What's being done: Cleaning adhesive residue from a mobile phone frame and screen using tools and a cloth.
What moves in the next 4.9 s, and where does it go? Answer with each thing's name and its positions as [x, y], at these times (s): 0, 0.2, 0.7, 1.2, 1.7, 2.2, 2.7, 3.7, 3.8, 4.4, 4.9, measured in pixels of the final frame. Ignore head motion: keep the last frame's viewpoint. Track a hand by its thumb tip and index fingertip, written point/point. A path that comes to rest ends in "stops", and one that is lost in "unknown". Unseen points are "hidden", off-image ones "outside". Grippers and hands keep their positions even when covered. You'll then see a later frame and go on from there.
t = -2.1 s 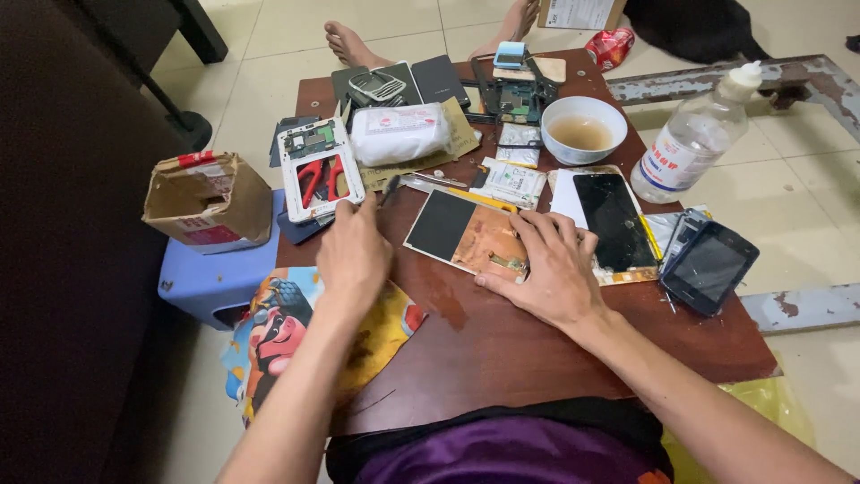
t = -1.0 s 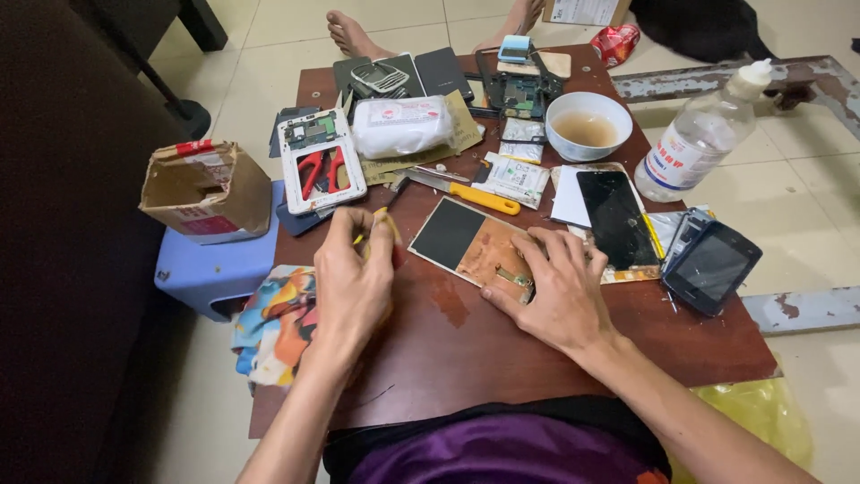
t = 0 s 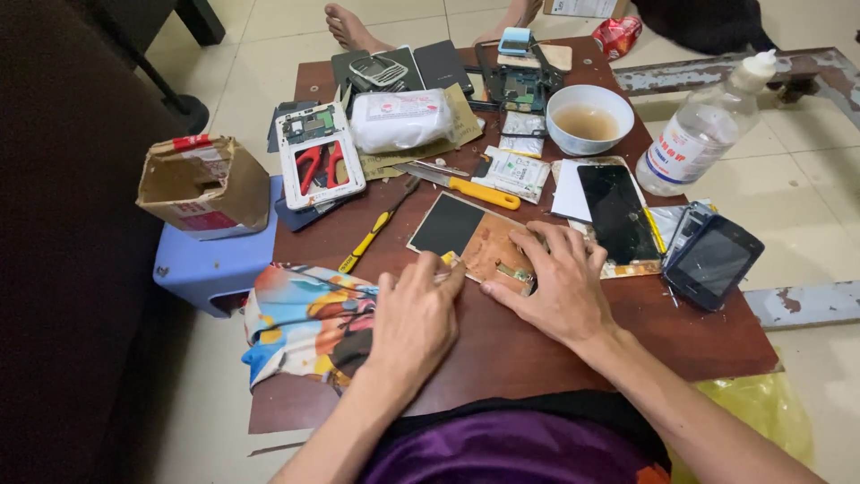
colorful printed cloth: [316, 323] [301, 319] [316, 322] [304, 314] [316, 317] [315, 317] [301, 317] [300, 318] [301, 314] [296, 302] [298, 303]
copper and black phone screen panel: [472, 241] [472, 243] [471, 243] [474, 246] [473, 246] [474, 244] [474, 246] [478, 257] stops
left hand: [448, 290]/[464, 268] [410, 269]/[419, 246] [453, 297]/[463, 266] [418, 260]/[425, 238] [446, 273]/[450, 247] [456, 278]/[466, 259] [421, 253]/[431, 232] [427, 268]/[432, 258] [422, 256]/[427, 248] [428, 251]/[429, 244] [437, 252]/[439, 243]
right hand: [485, 283]/[510, 235] [485, 285]/[510, 237] [485, 286]/[509, 238] [486, 288]/[510, 240] [485, 288]/[510, 240] [485, 289]/[510, 240] [486, 290]/[510, 241] [487, 262]/[476, 235] [481, 265]/[479, 237] stops

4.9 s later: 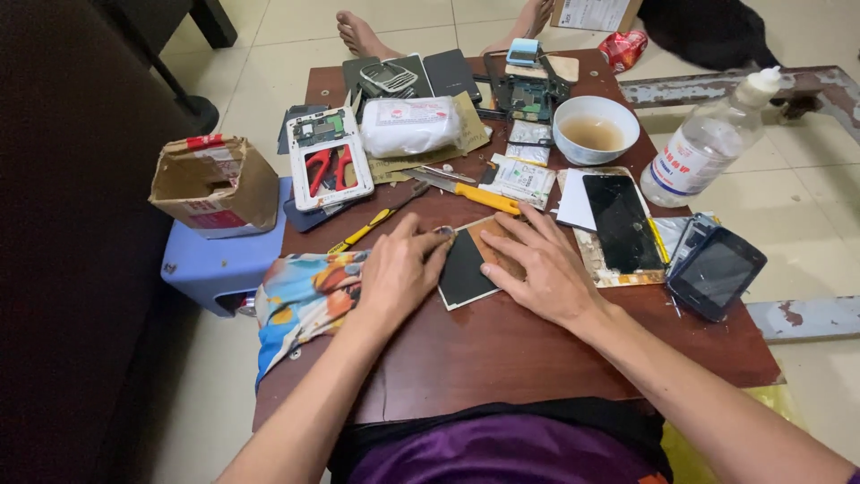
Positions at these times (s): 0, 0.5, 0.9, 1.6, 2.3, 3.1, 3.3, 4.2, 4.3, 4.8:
colorful printed cloth: [306, 298] [316, 302] [318, 300] [318, 294] [311, 301] [311, 301] [316, 313] [301, 306] [300, 308] [310, 295]
left hand: [445, 253]/[447, 244] [458, 264]/[461, 261] [468, 269]/[468, 268] [469, 263]/[470, 264] [445, 263]/[447, 258] [443, 253]/[444, 249] [459, 273]/[459, 267] [424, 261]/[428, 254] [417, 259]/[419, 255] [451, 235]/[451, 232]
right hand: [486, 269]/[485, 238] [498, 254]/[485, 238] [509, 251]/[487, 237] stops

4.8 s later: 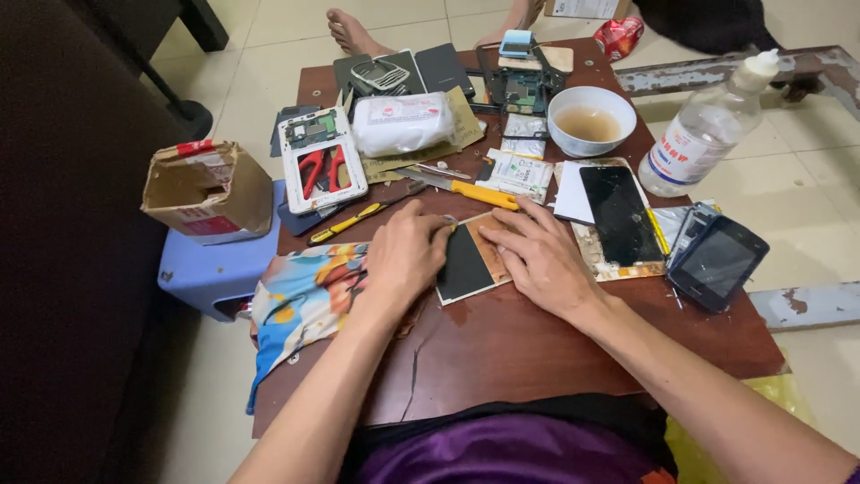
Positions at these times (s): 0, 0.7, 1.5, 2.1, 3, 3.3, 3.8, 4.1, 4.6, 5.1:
colorful printed cloth: [306, 298] [300, 306] [325, 317] [319, 312] [301, 319] [301, 319] [305, 317] [315, 319] [310, 317] [307, 319]
copper and black phone screen panel: [481, 253] [480, 252] [480, 250] [481, 253] [471, 255] [466, 242] stops
left hand: [446, 233]/[447, 231] [423, 251]/[425, 245] [485, 297]/[489, 295] [469, 281]/[474, 278] [400, 247]/[410, 237] [413, 253]/[416, 244] [425, 263]/[431, 251] [464, 302]/[475, 290] [440, 285]/[453, 271] [436, 280]/[451, 260]
right hand: [504, 249]/[485, 234] [505, 247]/[483, 233] [504, 246]/[486, 235] [504, 249]/[486, 236] [516, 289]/[508, 251] [473, 284]/[479, 261] [483, 269]/[485, 262] [490, 284]/[480, 260] [490, 289]/[497, 268] [514, 309]/[513, 309]

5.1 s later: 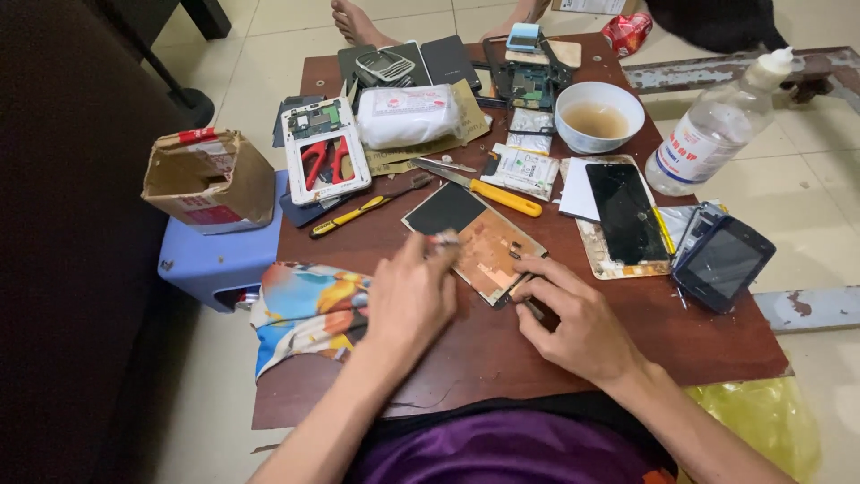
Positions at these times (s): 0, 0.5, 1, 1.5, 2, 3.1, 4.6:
colorful printed cloth: [309, 312] [320, 318] [323, 320] [327, 316] [315, 306] [324, 308] [317, 297]
left hand: [441, 274]/[456, 255] [463, 298]/[480, 285] [474, 307]/[495, 287] [473, 286]/[497, 280] [461, 251]/[479, 238] [478, 272]/[486, 260] [460, 249]/[475, 239]
right hand: [519, 306]/[519, 306] [520, 302]/[517, 304] [520, 291]/[516, 278] [509, 286]/[514, 294] [509, 287]/[516, 295] [510, 299]/[506, 258] [513, 296]/[514, 286]

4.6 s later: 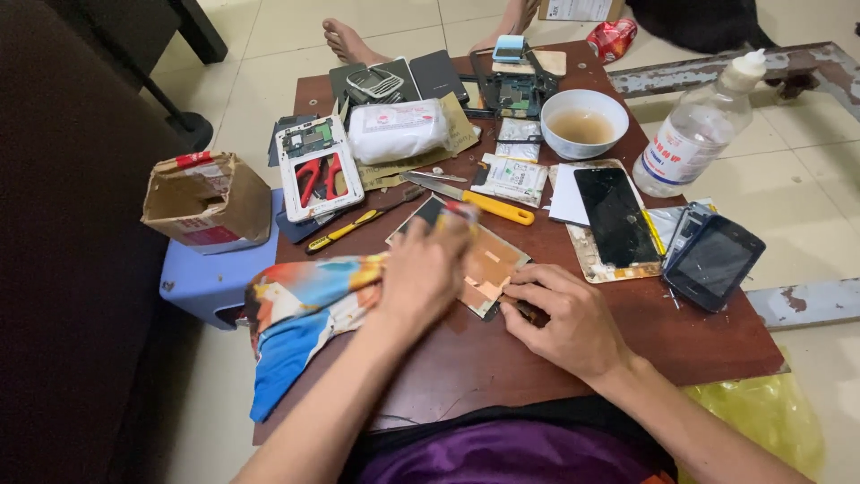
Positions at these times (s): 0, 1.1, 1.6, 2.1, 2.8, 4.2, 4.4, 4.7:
colorful printed cloth: [312, 309] [305, 309] [319, 322] [319, 319] [314, 311] [325, 314] [310, 319] [325, 327]
yellow-handled knife: [474, 199] [458, 193] stops
left hand: [450, 257]/[466, 246] [442, 249]/[456, 233] [467, 306]/[491, 296] [471, 285]/[494, 283] [477, 278]/[497, 272] [476, 285]/[503, 264] [435, 279]/[464, 260] [476, 316]/[509, 293]

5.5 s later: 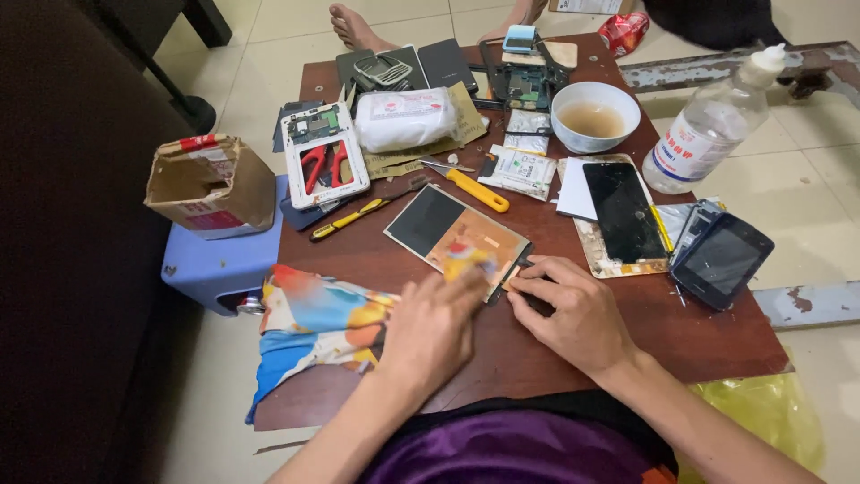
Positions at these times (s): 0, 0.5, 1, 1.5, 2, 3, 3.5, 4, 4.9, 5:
colorful printed cloth: [320, 323] [315, 322] [304, 319] [301, 318] [304, 310] [324, 317] [318, 313] [312, 298] [317, 296] [333, 299]
left hand: [465, 309]/[488, 293] [457, 299]/[467, 295] [425, 271]/[432, 259] [416, 236]/[423, 270] [436, 243]/[433, 214] [499, 323]/[487, 270] [491, 289]/[467, 240] [462, 250]/[436, 212] [472, 237]/[454, 203] [503, 272]/[494, 233]

